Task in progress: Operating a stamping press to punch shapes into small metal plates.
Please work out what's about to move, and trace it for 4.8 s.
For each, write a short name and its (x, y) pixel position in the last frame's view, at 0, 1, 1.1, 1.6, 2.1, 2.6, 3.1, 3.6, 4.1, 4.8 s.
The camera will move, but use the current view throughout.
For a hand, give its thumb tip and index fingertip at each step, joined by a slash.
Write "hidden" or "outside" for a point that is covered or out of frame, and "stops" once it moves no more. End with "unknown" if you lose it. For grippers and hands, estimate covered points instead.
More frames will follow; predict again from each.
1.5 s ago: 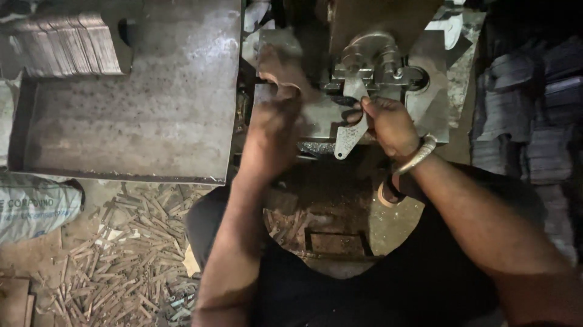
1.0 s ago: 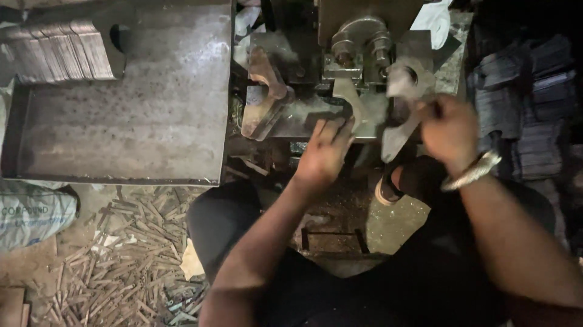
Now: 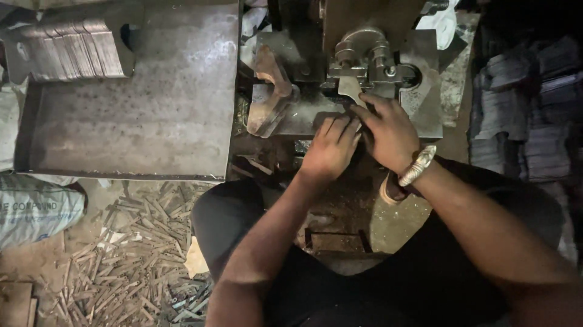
notched metal plate: (357, 98) (354, 111) (354, 112) (418, 108) (427, 85) (427, 85) (427, 85) (427, 85) (427, 85) hidden
notched metal plate: (281, 89) (278, 77) (282, 81) (365, 106) (361, 103) (355, 97) (358, 126) (356, 115) (368, 122) (426, 83)
notched metal plate: hidden hidden hidden (282, 87) (282, 87) (282, 87) (282, 87) (279, 84) (352, 111) (361, 103)
left hand: (359, 139)/(357, 123) (273, 115)/(271, 88) (276, 116)/(280, 86) (354, 143)/(357, 121) (359, 137)/(357, 114) (355, 138)/(355, 120) (270, 105)/(267, 89) (273, 115)/(275, 94) (330, 144)/(337, 131) (356, 138)/(355, 116)
right hand: (368, 134)/(356, 104) (359, 94)/(353, 105) (360, 94)/(353, 104) (423, 106)/(421, 102) (438, 65)/(445, 54) (364, 132)/(350, 107) (357, 120)/(354, 129) (357, 97)/(349, 109) (376, 111)/(374, 118) (429, 68)/(444, 62)

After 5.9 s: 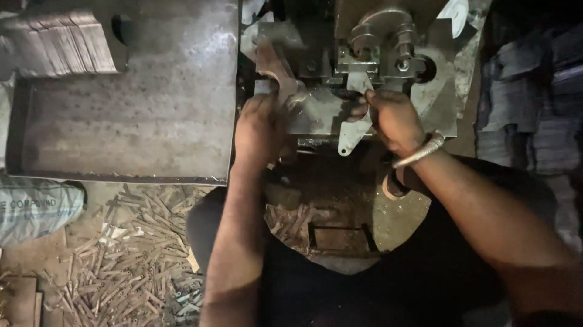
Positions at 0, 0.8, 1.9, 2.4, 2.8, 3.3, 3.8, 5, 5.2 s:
notched metal plate: (364, 113) (379, 126) (444, 82) (444, 82) (444, 82) (444, 82) hidden hidden hidden
notched metal plate: (286, 86) (353, 108) (374, 104) (371, 132) (365, 116) (369, 116) (450, 96) (441, 83) (441, 83)
notched metal plate: hidden (293, 89) (293, 89) (293, 89) (293, 89) (293, 89) (372, 116) (357, 136) (374, 129)
left hand: (284, 116)/(277, 100) (326, 135)/(334, 118) (371, 138)/(371, 118) (305, 116)/(296, 95) (292, 117)/(284, 97) (288, 124)/(286, 105) (358, 149)/(370, 127) (351, 151)/(342, 117) (301, 120)/(288, 100)
right hand: (370, 97)/(361, 106) (388, 113)/(383, 120) (399, 117)/(391, 97) (370, 132)/(365, 134) (369, 97)/(361, 105) (374, 104)/(367, 106) (457, 80)/(452, 84) (375, 144)/(370, 133) (375, 112)/(368, 121)

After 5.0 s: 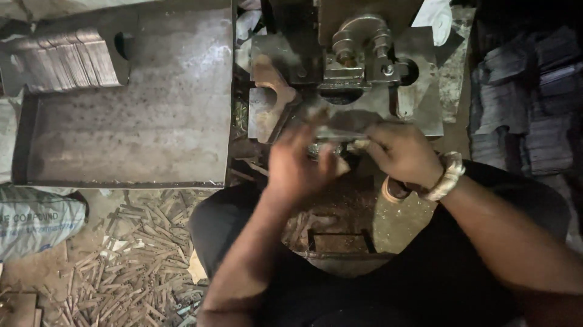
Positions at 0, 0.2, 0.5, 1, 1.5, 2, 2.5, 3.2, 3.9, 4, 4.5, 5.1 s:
notched metal plate: (344, 133) (362, 126) (353, 116) (368, 127) (429, 80) (426, 77) (426, 77) (426, 77) hidden hidden hidden hidden
notched metal plate: (283, 94) (283, 94) (283, 94) (354, 112) (365, 107) (364, 107) (346, 132) (355, 119) (431, 99) (433, 92) (424, 81) (424, 81)
notched metal plate: hidden hidden hidden (286, 96) (286, 96) (286, 96) (286, 96) (286, 93) (363, 105) (364, 108) (362, 105) (340, 142)
left hand: (340, 148)/(330, 116) (292, 120)/(278, 101) (282, 121)/(273, 104) (340, 147)/(344, 126) (362, 139)/(361, 117) (360, 139)/(360, 116) (335, 152)/(328, 119) (283, 118)/(278, 100) (359, 139)/(358, 117) (359, 139)/(358, 116) (358, 141)/(357, 115) (329, 153)/(326, 122)
right hand: (364, 142)/(359, 131) (363, 112)/(357, 121) (358, 100)/(351, 109) (375, 111)/(372, 116) (434, 70)/(438, 70) (407, 94)/(404, 81) (362, 146)/(361, 141) (361, 100)/(352, 109) (438, 92)/(438, 88) (446, 77)/(446, 76) (430, 81)/(435, 68) (363, 148)/(358, 139)

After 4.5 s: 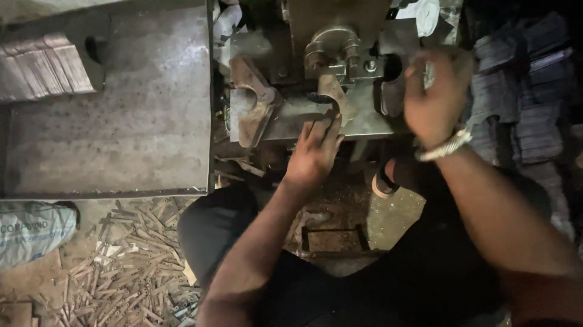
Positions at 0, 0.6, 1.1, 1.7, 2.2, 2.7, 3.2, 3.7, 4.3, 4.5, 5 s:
notched metal plate: (343, 105) (321, 145) (333, 116) (343, 122) (411, 77) (409, 75) (409, 75) (409, 75) (409, 75) (409, 75) hidden
notched metal plate: (263, 97) (263, 97) (263, 97) (331, 111) (343, 108) (344, 108) (321, 136) (339, 114) (344, 113) (384, 113) (407, 76)
notched metal plate: hidden hidden hidden (261, 99) (261, 99) (261, 99) (261, 99) (261, 99) (330, 118) (344, 109) (342, 104)
left hand: (341, 141)/(339, 116) (310, 158)/(305, 125) (261, 126)/(249, 108) (320, 153)/(320, 136) (339, 139)/(333, 118) (340, 141)/(337, 120) (317, 154)/(306, 121) (265, 124)/(251, 105) (315, 153)/(320, 130) (338, 146)/(336, 120) (341, 140)/(338, 115)
right hand: (412, 76)/(417, 63) (345, 150)/(340, 140) (340, 97)/(333, 105) (349, 109)/(348, 116) (419, 62)/(423, 59) (373, 106)/(375, 88) (345, 145)/(341, 133) (341, 95)/(336, 104) (348, 105)/(346, 113) (386, 102)/(389, 102) (412, 53)/(419, 49)

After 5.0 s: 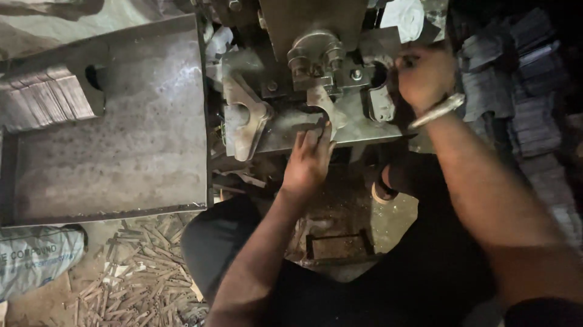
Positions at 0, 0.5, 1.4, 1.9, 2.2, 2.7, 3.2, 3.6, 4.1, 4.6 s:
notched metal plate: (332, 113) (324, 107) (327, 128) (334, 116) (389, 111) (394, 84) stops
notched metal plate: (256, 112) (256, 112) (256, 112) (322, 129) (334, 118) (335, 114) (325, 106) (332, 134) (328, 125) (342, 134)
notched metal plate: hidden hidden hidden (258, 111) (258, 111) (258, 111) (258, 111) (258, 111) (255, 112) (330, 123)
left hand: (334, 147)/(329, 124) (332, 147)/(328, 130) (256, 141)/(246, 124) (305, 163)/(308, 143) (333, 151)/(329, 130) (336, 148)/(333, 124) (332, 150)/(329, 135) (255, 135)/(248, 120) (255, 137)/(246, 121) (315, 161)/(319, 140)
right hand: (396, 60)/(402, 55) (342, 143)/(326, 116) (328, 105)/(324, 119) (337, 111)/(336, 124) (395, 103)/(393, 100) (402, 61)/(411, 51) (342, 148)/(327, 117) (331, 134)/(326, 140) (330, 104)/(323, 115) (348, 115)/(348, 120)

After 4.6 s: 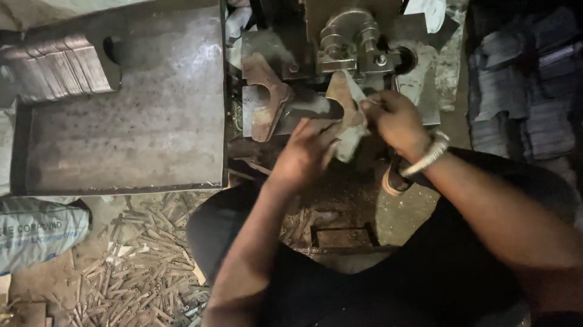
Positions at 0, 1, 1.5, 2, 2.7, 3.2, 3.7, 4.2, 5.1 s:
notched metal plate: (359, 120) (421, 66) (421, 66) (421, 66) (421, 66) hidden hidden hidden hidden
notched metal plate: (348, 107) (353, 100) (335, 125) (346, 111) (370, 118) (421, 69) stops
notched metal plate: (276, 93) (276, 93) (276, 93) (276, 93) (342, 108) (352, 100) (350, 99) (343, 129) (346, 110)
notched metal plate: hidden hidden hidden hidden (280, 90) (280, 90) (280, 90) (280, 90) (328, 94)
left hand: (331, 145)/(338, 123) (352, 131)/(351, 110) (314, 134)/(311, 113) (274, 122)/(265, 105) (330, 144)/(334, 124) (351, 131)/(349, 108) (353, 132)/(353, 109) (292, 122)/(285, 95) (315, 133)/(314, 121)
right hand: (367, 100)/(366, 106) (382, 104)/(378, 88) (358, 135)/(358, 127) (347, 91)/(341, 101) (378, 106)/(374, 110) (426, 48)/(431, 45) (372, 109)/(369, 95) (347, 127)/(347, 129) (354, 95)/(350, 101)

